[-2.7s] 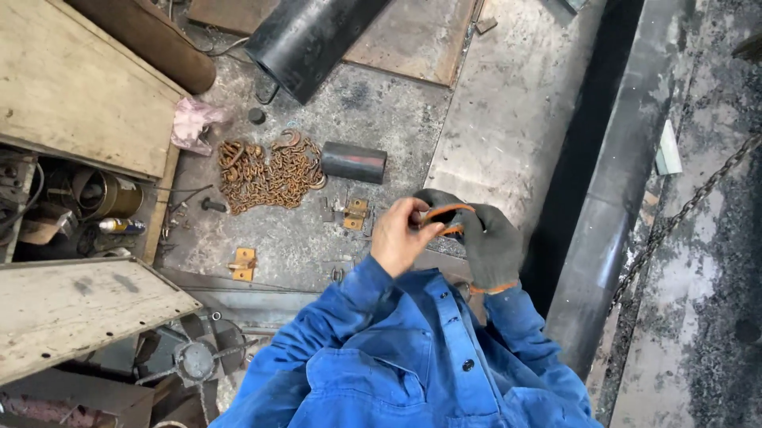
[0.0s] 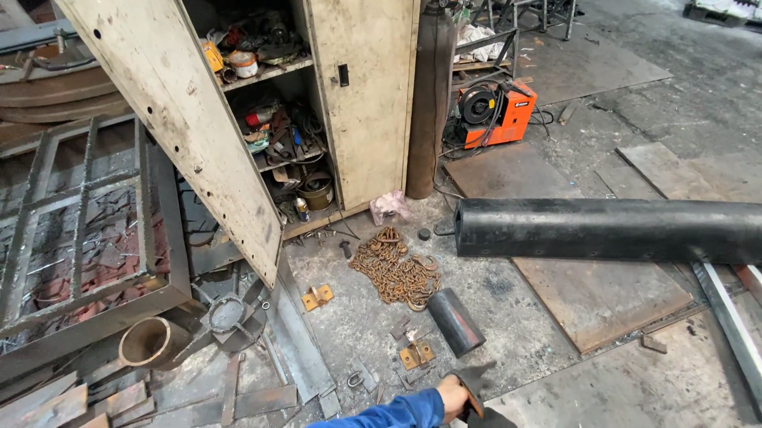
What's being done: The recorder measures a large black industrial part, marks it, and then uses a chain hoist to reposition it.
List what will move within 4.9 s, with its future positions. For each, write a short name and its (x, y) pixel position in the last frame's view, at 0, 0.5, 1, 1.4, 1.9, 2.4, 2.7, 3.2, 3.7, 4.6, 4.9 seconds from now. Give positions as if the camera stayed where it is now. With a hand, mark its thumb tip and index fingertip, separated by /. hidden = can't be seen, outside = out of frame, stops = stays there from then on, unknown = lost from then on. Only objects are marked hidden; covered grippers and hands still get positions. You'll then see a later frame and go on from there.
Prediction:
left hand: (482, 380)/(490, 364) (476, 392)/(477, 383) (493, 340)/(512, 359) (477, 339)/(489, 341) (518, 307)/(554, 323) (508, 362)/(509, 330) (500, 376)/(499, 365) (505, 347)/(496, 336) (481, 309)/(501, 319) (464, 293)/(481, 301) (439, 298)/(443, 318)

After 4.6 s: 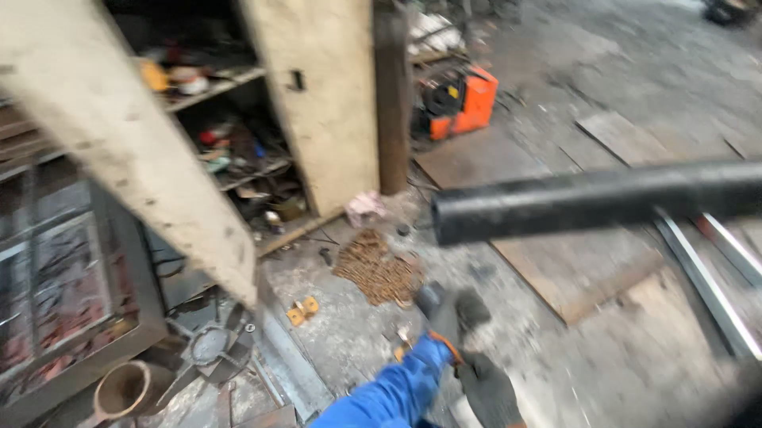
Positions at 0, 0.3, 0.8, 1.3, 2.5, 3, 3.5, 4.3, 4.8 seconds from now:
left hand: (449, 286)/(467, 292) (425, 294)/(432, 314) (540, 341)/(528, 362) (540, 363)/(524, 367) (622, 383)/(609, 400) (682, 327)/(673, 342) outside outside outside
right hand: (463, 372)/(461, 363) (523, 405)/(522, 396) outside outside outside unknown

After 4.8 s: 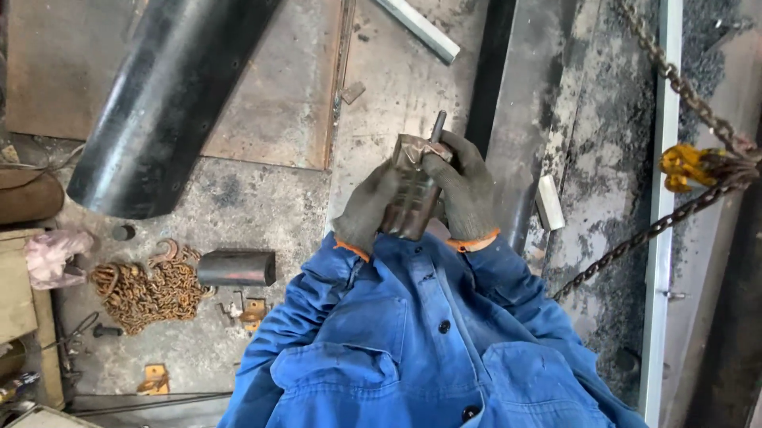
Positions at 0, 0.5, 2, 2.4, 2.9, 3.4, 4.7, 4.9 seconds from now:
plastic-wrapped hoist remote control: (413, 188) (404, 224) (457, 320) (455, 316) (448, 300) (431, 305) outside outside
steel hoist lifting chain: (637, 240) (637, 240) (637, 240) (637, 240) (637, 240) (637, 240) (511, 402) (515, 409)
left hand: (391, 170)/(415, 166) (411, 211)/(411, 188) (479, 300)/(483, 291) (479, 300)/(475, 302) (484, 289)/(474, 287) (466, 297)/(453, 297) outside outside
right hand: (431, 164)/(437, 136) (423, 223)/(433, 182) (542, 393)/(540, 375) (504, 374)/(511, 361) (486, 393)/(491, 381) (465, 426)/(474, 423) outside outside

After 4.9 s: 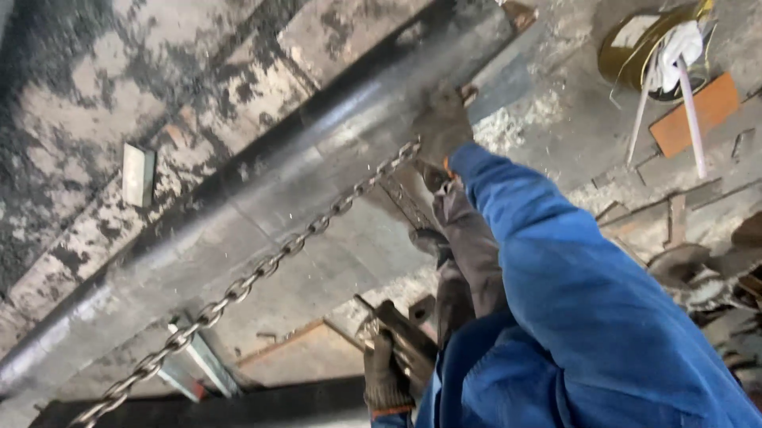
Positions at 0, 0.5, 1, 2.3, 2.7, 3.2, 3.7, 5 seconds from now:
large curved black rubber beam: (190, 244) (190, 244) (190, 244) (190, 244) (190, 244) (190, 244) (190, 244) (185, 323)
plastic-wrapped hoist remote control: (400, 341) (401, 348) (398, 337) outside outside outside outside outside
steel hoist lifting chain: (244, 285) (267, 299) (258, 294) (117, 352) (115, 371) (115, 368) (204, 377) outside
left hand: (377, 337)/(393, 331) (372, 336)/(389, 328) (366, 325)/(380, 309) outside outside outside outside outside
right hand: (415, 149)/(421, 121) (425, 167)/(420, 129) (415, 164)/(426, 145) (360, 176)/(338, 145) (347, 194)/(327, 161) (336, 197)/(326, 163) (323, 225)/(310, 198) (213, 134)/(249, 114)

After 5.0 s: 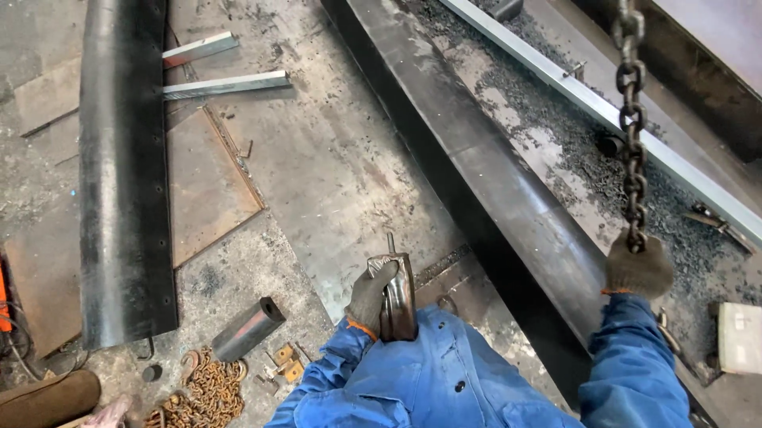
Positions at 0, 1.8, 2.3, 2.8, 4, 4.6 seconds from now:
large curved black rubber beam: (458, 160) hidden hidden hidden (297, 119) (297, 119)
plastic-wrapped hoist remote control: (394, 297) (399, 308) (410, 316) (408, 342) outside outside
left hand: (390, 265)/(397, 265) (389, 276)/(396, 277) (395, 285)/(404, 286) (387, 312)/(398, 308) outside/(305, 408) outside/(329, 424)

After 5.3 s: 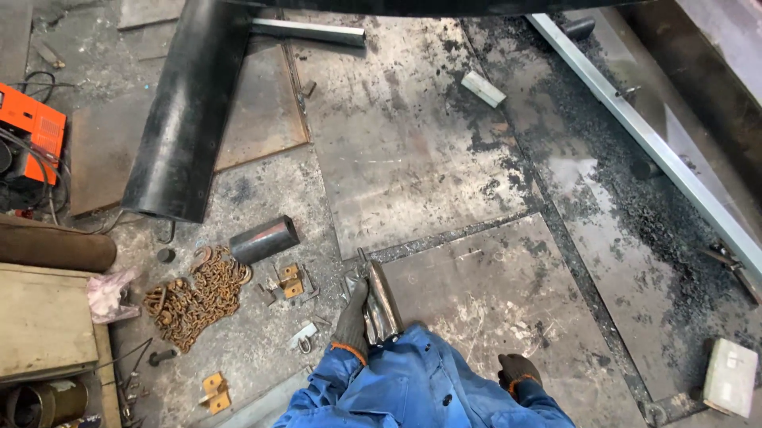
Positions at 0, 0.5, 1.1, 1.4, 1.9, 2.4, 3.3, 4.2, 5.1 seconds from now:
large curved black rubber beam: (464, 6) (464, 6) (464, 6) (464, 6) (464, 6) (464, 6) (209, 171) (292, 246) (436, 265)
plastic-wrapped hoist remote control: (376, 303) (323, 313) (275, 324) (279, 321) (269, 320) (217, 336) (83, 362) (214, 287) (303, 280)
left hand: (361, 282)/(379, 280) (300, 298)/(317, 288) (244, 315)/(271, 303) (247, 312)/(273, 298) (232, 315)/(263, 297) (168, 344)/(211, 317) (25, 388)/(59, 349) (181, 278)/(217, 265) (302, 286)/(306, 268)
right hand: (498, 357)/(498, 360) (437, 309)/(439, 310) (425, 330)/(432, 330) (431, 337)/(436, 333) (399, 298)/(409, 297) (333, 244)/(351, 228) (200, 220)/(209, 190) (239, 344)/(292, 282) (447, 366)/(477, 322)

